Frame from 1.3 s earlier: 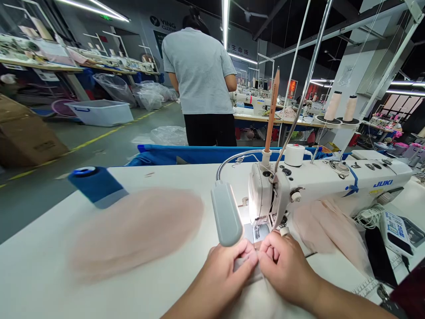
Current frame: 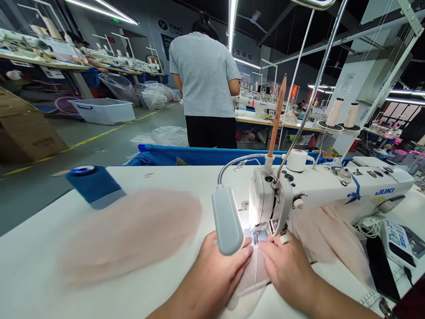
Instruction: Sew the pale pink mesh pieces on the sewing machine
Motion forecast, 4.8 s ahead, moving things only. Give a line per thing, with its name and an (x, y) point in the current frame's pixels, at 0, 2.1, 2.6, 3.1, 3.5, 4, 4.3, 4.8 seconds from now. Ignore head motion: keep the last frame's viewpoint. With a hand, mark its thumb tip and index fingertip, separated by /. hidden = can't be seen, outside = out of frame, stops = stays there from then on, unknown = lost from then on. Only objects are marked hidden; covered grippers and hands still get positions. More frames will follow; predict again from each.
pale pink mesh piece: (255, 269) (259, 266) (258, 264) (257, 255) (259, 249) (260, 260) (260, 265) (260, 265)
right hand: (271, 252)/(262, 260) (273, 263)/(274, 276) (276, 264)/(269, 274) (274, 254)/(264, 258) (278, 245)/(266, 240) (288, 238)/(276, 238) (276, 261)/(266, 268) (269, 267)/(263, 275)

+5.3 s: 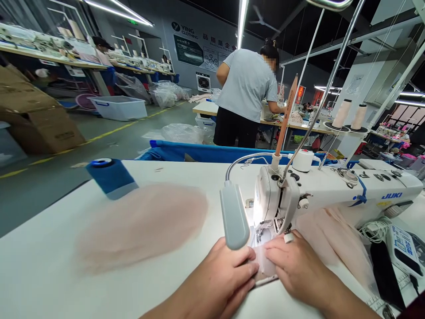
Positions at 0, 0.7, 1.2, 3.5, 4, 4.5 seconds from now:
pale pink mesh piece: (263, 261) (259, 252) (258, 240) (251, 265) (255, 285) (245, 296)
left hand: (249, 274)/(259, 280) (244, 256)/(254, 262) (245, 242)/(252, 247) (193, 275)/(216, 269) (238, 290)/(243, 275) (202, 278)/(190, 283)
right hand: (275, 261)/(266, 268) (273, 260)/(261, 267) (279, 254)/(262, 255) (309, 234)/(302, 236) outside/(260, 318) outside

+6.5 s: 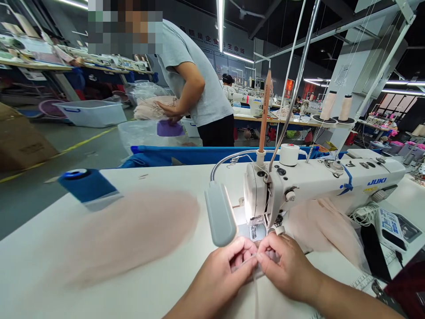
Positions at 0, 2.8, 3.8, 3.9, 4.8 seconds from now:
pale pink mesh piece: (256, 273) (257, 237) (259, 260) (259, 259) (255, 248)
right hand: (261, 258)/(262, 262) (267, 229)/(260, 234) (255, 297)/(272, 281) (256, 300)/(274, 280) (262, 248)/(263, 254)

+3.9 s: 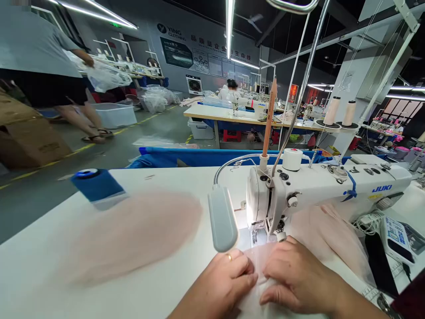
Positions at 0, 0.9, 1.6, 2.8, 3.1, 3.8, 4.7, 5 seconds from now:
pale pink mesh piece: (260, 266) (256, 253) (256, 266) (258, 260) (257, 256) (257, 252) (257, 266) (259, 265)
left hand: (248, 278)/(253, 293) (247, 250)/(250, 263) (238, 270)/(247, 285) (243, 260)/(248, 273) (241, 250)/(250, 262) (240, 249)/(250, 252) (243, 267)/(244, 287) (242, 268)/(249, 281)
right hand: (256, 309)/(274, 289) (263, 254)/(264, 260) (250, 303)/(264, 281) (254, 279)/(264, 269) (255, 273)/(258, 258) (258, 265)/(257, 245) (273, 267)/(271, 275) (271, 265)/(269, 269)

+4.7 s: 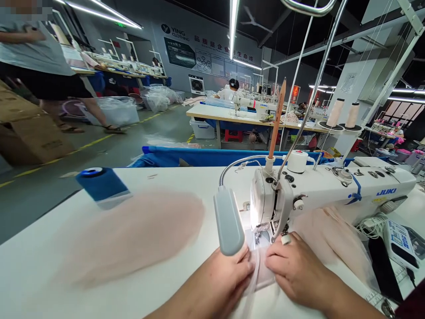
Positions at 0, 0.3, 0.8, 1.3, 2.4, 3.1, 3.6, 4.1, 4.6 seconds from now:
pale pink mesh piece: (260, 268) (262, 266) (260, 269) (256, 271) (255, 248) (262, 266) (262, 267) (260, 266) (263, 264)
left hand: (246, 268)/(247, 289) (245, 270)/(252, 283) (248, 270)/(255, 282) (241, 281)/(253, 274) (241, 245)/(247, 250) (250, 272)/(254, 283) (245, 269)/(253, 279) (247, 270)/(250, 286) (257, 266)/(256, 278)
right hand: (276, 269)/(273, 277) (274, 267)/(271, 271) (273, 272)/(261, 271) (258, 309)/(261, 282) (268, 245)/(262, 257) (257, 310)/(275, 286) (262, 291)/(276, 280) (258, 294)/(265, 279) (263, 269)/(271, 279)

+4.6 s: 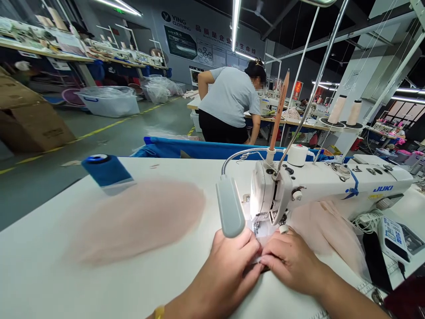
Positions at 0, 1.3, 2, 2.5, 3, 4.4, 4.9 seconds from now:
pale pink mesh piece: (260, 253) (256, 239) (248, 238) (230, 261) (244, 267) (255, 259) (255, 263)
left hand: (254, 254)/(253, 266) (243, 245)/(251, 252) (240, 251)/(245, 232) (218, 242)/(219, 236) (227, 236)/(222, 253) unknown
right hand: (260, 257)/(267, 267) (265, 247)/(261, 247) (266, 247)/(251, 243) (236, 298)/(228, 296) (256, 294)/(270, 295) (258, 253)/(261, 262) (260, 257)/(258, 257)

